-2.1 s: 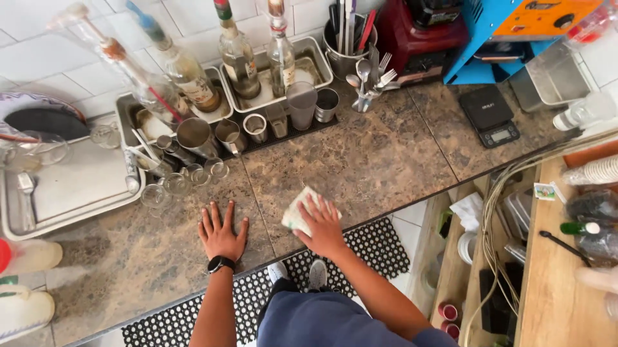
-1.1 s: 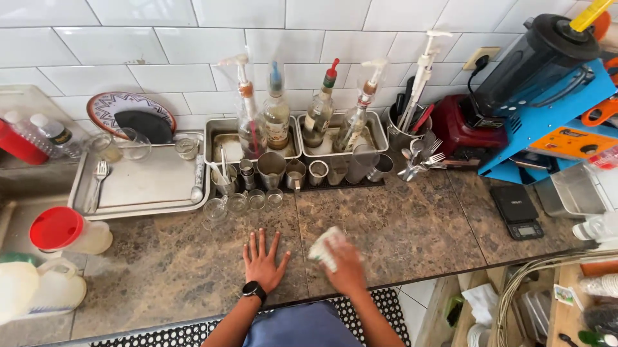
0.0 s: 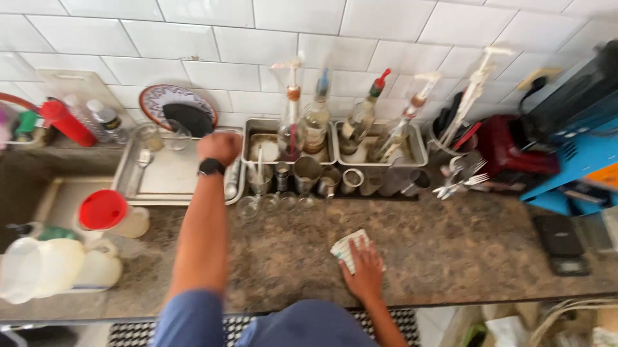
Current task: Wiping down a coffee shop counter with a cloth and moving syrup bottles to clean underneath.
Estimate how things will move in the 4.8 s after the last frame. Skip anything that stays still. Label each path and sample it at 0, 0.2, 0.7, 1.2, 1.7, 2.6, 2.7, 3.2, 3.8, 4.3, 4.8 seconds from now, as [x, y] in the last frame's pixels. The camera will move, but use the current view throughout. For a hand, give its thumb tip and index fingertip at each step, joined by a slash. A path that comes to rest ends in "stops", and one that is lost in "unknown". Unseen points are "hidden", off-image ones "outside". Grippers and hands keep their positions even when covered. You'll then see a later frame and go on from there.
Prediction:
red syrup bottle with white pump: [292, 129] [292, 129] [288, 128] [280, 123] [268, 119] stops
left hand: [237, 138]/[232, 146] [244, 127]/[232, 138] [290, 139]/[289, 113] [288, 135]/[274, 110] [279, 122]/[257, 106] [283, 121]/[253, 106] [281, 123]/[251, 106] [318, 124]/[299, 99] [319, 132]/[309, 104] [320, 130]/[307, 104] [319, 131]/[302, 101]

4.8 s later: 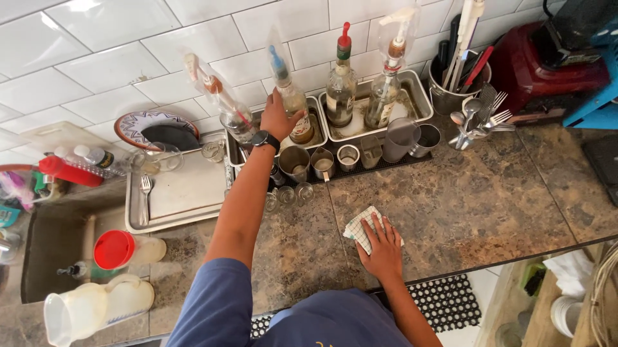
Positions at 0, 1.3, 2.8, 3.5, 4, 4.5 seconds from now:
clear syrup bottle with white pump: [383, 96] [383, 96] [383, 96] [390, 91] [401, 83] [400, 83]
left hand: [303, 113]/[275, 86] [281, 149]/[281, 146] [350, 99]/[327, 67] stops
right hand: [357, 241]/[362, 219] [357, 242]/[364, 219] [378, 194]/[384, 172] [377, 89]/[392, 78] [394, 80]/[406, 63] [387, 83]/[403, 64]

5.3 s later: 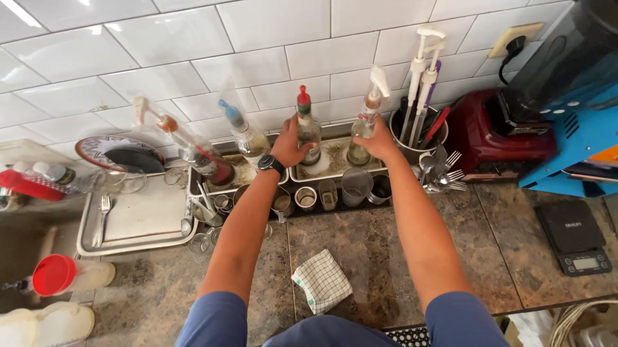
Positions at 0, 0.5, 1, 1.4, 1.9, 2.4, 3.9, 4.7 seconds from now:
white checked cloth: [322, 281] [322, 281] [322, 281] [322, 281] [322, 281] [322, 281] [339, 247] [232, 306]
left hand: [316, 143]/[297, 110] [322, 146]/[305, 113] [322, 147]/[303, 116] [324, 147]/[301, 113] [291, 178]/[286, 178] [289, 177]/[290, 178] [237, 293]/[230, 279] [172, 301]/[173, 293]
right hand: [350, 140]/[365, 116] [348, 136]/[369, 105] [348, 139]/[368, 107] [349, 139]/[367, 107] [378, 163]/[381, 152] [383, 170]/[379, 173] [328, 255]/[351, 232] [227, 319]/[235, 284]

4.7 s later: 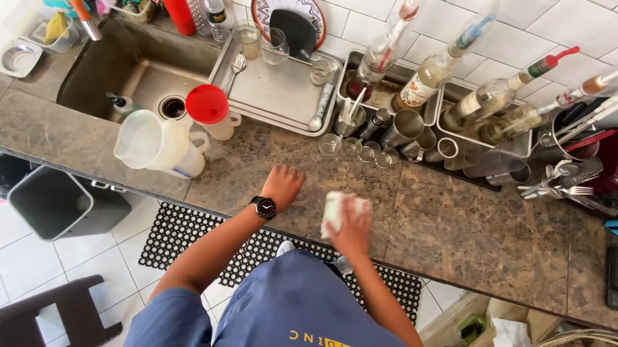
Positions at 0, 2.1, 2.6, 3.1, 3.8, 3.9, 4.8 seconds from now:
white checked cloth: [343, 213] [421, 225] [440, 237] [435, 255] [438, 245] [471, 259] [523, 284]
left hand: [295, 183]/[297, 177] outside unknown
right hand: [327, 222]/[346, 197] [402, 220]/[435, 218] [426, 232]/[460, 237] [408, 253]/[445, 242] [417, 241]/[446, 232] [445, 249]/[478, 250] [493, 275]/[525, 274]

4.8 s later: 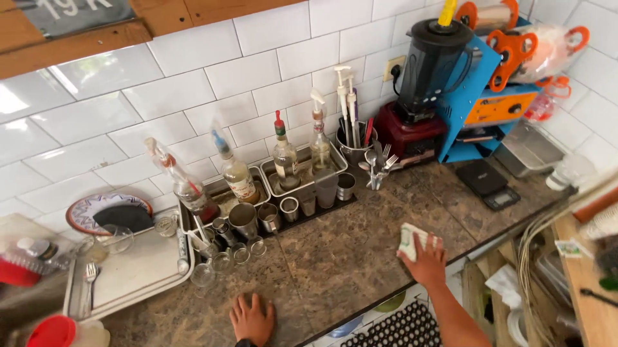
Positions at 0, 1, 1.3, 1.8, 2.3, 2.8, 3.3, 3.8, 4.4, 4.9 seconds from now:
white checked cloth: [416, 242] [379, 239] [351, 267] [401, 200] [395, 215] [370, 252] [444, 216] [421, 235] [382, 250] [431, 203]
left hand: [271, 304]/[254, 295] [306, 285]/[290, 269] stops
right hand: [398, 254]/[415, 233] [373, 239]/[386, 225] [350, 278]/[346, 256] [382, 207]/[401, 187] [394, 226]/[383, 214] [358, 274]/[359, 244] [431, 229]/[455, 202] [425, 247]/[432, 237] [372, 271]/[371, 245] [410, 209]/[427, 192]

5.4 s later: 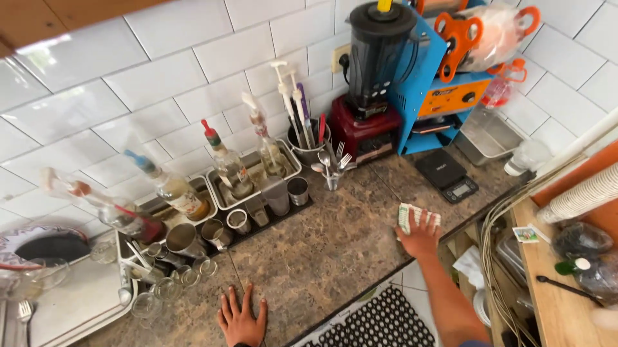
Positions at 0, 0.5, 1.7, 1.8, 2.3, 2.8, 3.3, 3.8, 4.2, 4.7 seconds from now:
white checked cloth: [417, 219] [349, 261] [295, 285] [299, 298] [360, 250] [377, 243] [412, 220] [419, 222] [441, 223] [435, 224]
left hand: [265, 303]/[247, 286] [260, 298]/[245, 285] [249, 310]/[234, 292] [248, 310]/[233, 292] [254, 308]/[236, 291] [294, 307]/[295, 290] [403, 261]/[388, 241] [396, 264]/[383, 248] [408, 261]/[397, 251] [401, 265]/[389, 253]
right hand: [395, 228]/[412, 208] [340, 280]/[344, 247] [281, 309]/[287, 278] [288, 325]/[289, 293] [343, 264]/[355, 244] [369, 262]/[370, 238] [404, 234]/[405, 217] [411, 240]/[414, 220] [431, 231]/[445, 221] [426, 236]/[436, 218]

